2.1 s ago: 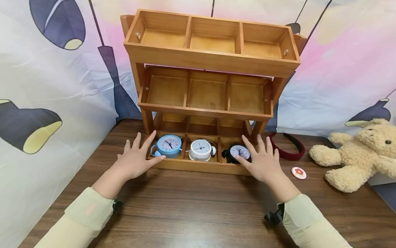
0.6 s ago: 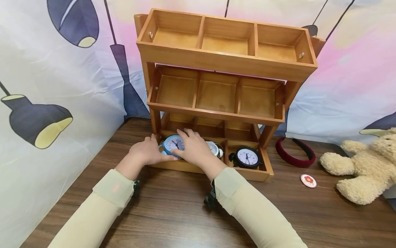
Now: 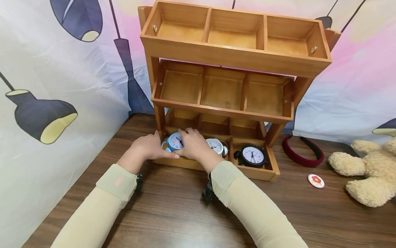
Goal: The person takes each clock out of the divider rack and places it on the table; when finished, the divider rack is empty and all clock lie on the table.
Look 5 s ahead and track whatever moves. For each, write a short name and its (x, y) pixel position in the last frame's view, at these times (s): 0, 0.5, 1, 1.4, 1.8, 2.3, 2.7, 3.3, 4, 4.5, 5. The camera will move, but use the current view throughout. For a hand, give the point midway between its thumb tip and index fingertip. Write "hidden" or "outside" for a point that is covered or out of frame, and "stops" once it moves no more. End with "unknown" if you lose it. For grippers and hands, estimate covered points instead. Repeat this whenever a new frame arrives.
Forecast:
blue alarm clock: (176, 142) (176, 142) (176, 141) (178, 137) (183, 141) (180, 177) (172, 190) (168, 192) (168, 192) (172, 191) (172, 191)
right hand: (170, 141) (171, 143) (170, 139) (172, 135) (176, 139) (172, 175) (164, 188) (161, 194) (157, 190) (173, 160) (192, 144)

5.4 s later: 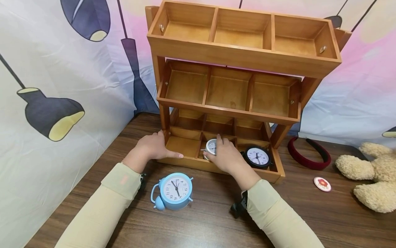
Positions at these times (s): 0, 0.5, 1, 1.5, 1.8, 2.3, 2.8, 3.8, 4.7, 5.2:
white alarm clock: (213, 147) (214, 148) (213, 148) (213, 148) (213, 147) (213, 145) (215, 141) (220, 170) (222, 190) (223, 190)
right hand: (206, 144) (209, 147) (209, 148) (209, 148) (209, 147) (209, 145) (211, 140) (215, 169) (217, 191) (217, 191)

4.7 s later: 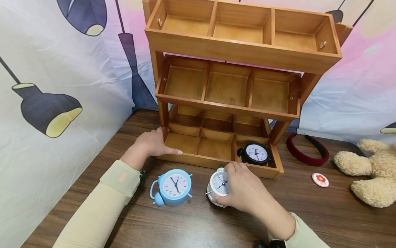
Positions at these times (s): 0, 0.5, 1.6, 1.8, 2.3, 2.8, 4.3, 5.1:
black alarm clock: (256, 154) (256, 154) (256, 154) (256, 154) (254, 153) (254, 153) (255, 147) (265, 145)
right hand: (216, 187) (216, 187) (218, 179) (229, 158) (247, 146) (250, 152) (253, 145) (262, 140)

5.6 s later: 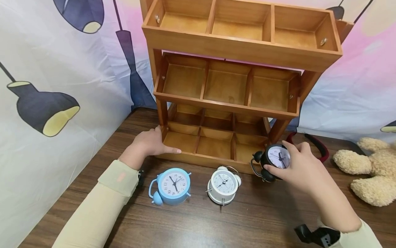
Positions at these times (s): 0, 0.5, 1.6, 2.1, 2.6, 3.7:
black alarm clock: (276, 161) (284, 183) (287, 195) stops
right hand: (270, 154) (276, 178) (281, 187) (282, 188) (282, 190) (280, 191)

